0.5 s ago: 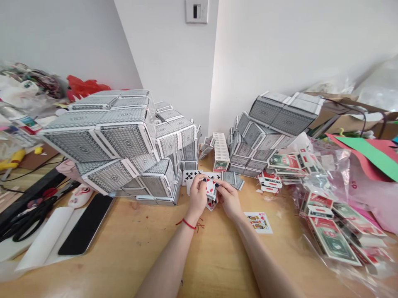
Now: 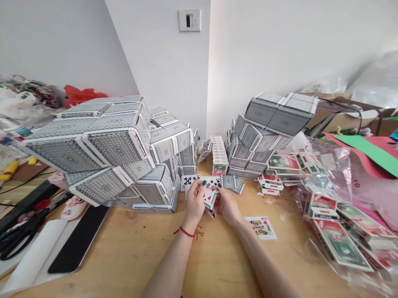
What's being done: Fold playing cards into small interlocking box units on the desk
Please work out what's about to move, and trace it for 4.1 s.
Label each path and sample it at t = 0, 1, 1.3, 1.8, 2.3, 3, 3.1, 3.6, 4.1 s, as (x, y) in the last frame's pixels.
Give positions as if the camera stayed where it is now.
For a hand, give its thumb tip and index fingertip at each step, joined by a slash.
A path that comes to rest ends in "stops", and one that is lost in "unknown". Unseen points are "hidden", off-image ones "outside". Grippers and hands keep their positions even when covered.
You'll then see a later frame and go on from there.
folded playing card unit: (210, 197) (210, 199) (209, 199) (212, 199) (210, 196) (214, 195) (213, 194) (213, 193) (213, 184)
left hand: (205, 186)/(206, 188) (211, 189)/(212, 188) (209, 188)/(211, 189) (212, 190)/(214, 194) (205, 186)/(209, 186) (210, 193)/(213, 191) (209, 193)/(213, 190) (204, 192)/(207, 181) (208, 190)/(208, 181)
right hand: (218, 189)/(209, 191) (213, 194)/(207, 196) (212, 194)/(206, 196) (213, 195)/(209, 200) (215, 193)/(210, 190) (218, 193)/(214, 192) stops

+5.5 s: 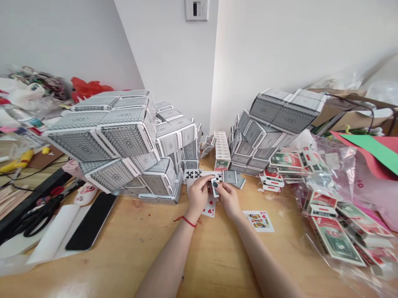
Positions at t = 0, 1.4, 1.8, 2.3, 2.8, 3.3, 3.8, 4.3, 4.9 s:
left hand: (206, 183)/(214, 177) (214, 193)/(213, 193) (213, 195)/(212, 193) (211, 195)/(210, 194) (211, 194)/(210, 194) (214, 196)/(212, 195) (212, 191)/(214, 189) (215, 187)/(213, 176) (216, 193)/(216, 175)
right hand: (216, 185)/(217, 192) (223, 181)/(220, 176) (220, 182)/(218, 178) (217, 184)/(216, 179) (218, 185)/(220, 179) (218, 186)/(219, 181) (219, 188)/(225, 174) (215, 191)/(221, 173) (219, 190)/(220, 174)

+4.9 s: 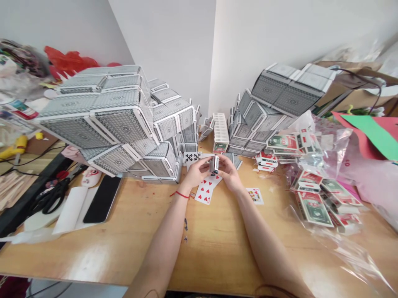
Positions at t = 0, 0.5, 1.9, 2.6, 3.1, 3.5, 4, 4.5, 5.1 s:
red-suit playing card: hidden hidden hidden (208, 172) (210, 175) (210, 177) (212, 179) (220, 183) (194, 194)
black smartphone: (102, 199) (102, 199) (102, 199) (102, 199) (102, 199) (106, 191) (111, 189) (111, 189) (101, 204)
left hand: (213, 174)/(214, 158) (209, 172)/(213, 157) (209, 170)/(214, 157) (196, 163)/(200, 158) (199, 181)/(203, 176) (117, 198)/(101, 191) (121, 193)/(101, 191) (122, 192)/(99, 190) (191, 196)/(192, 191)

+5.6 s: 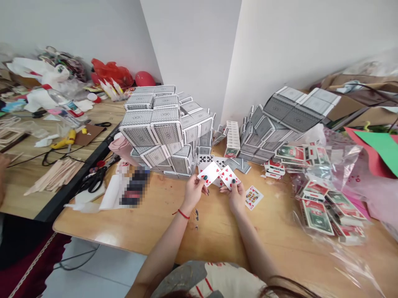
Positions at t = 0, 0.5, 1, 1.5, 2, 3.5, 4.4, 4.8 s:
red hearts playing card: (229, 177) (226, 177) (224, 178) (225, 179) (223, 181) (219, 183) stops
red-suit playing card: (210, 174) (213, 174) (213, 178) (217, 182) (216, 183) (227, 183) stops
left hand: (206, 179)/(203, 182) (216, 181)/(212, 180) (217, 185)/(214, 177) (215, 182)/(215, 189) (216, 184)/(212, 188) (210, 180)/(208, 189) (213, 183)/(209, 190) (214, 182)/(209, 190)
right hand: (234, 181)/(232, 182) (227, 183)/(226, 181) (225, 183)/(224, 182) (228, 182)/(225, 184) (228, 183)/(227, 186) (224, 186)/(224, 182) stops

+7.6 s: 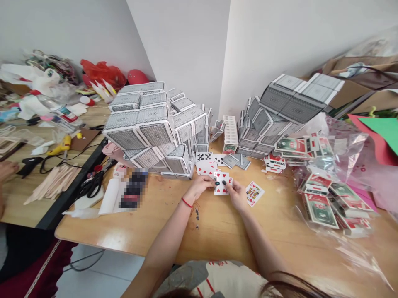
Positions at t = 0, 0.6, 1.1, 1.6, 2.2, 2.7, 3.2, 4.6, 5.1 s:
right hand: (225, 183)/(221, 182) (223, 184)/(220, 183) (224, 184)/(220, 184) (227, 182)/(224, 183) (225, 183)/(221, 181) (224, 183)/(221, 185) (224, 183)/(222, 184) (228, 185)/(225, 178) (236, 178)/(227, 177)

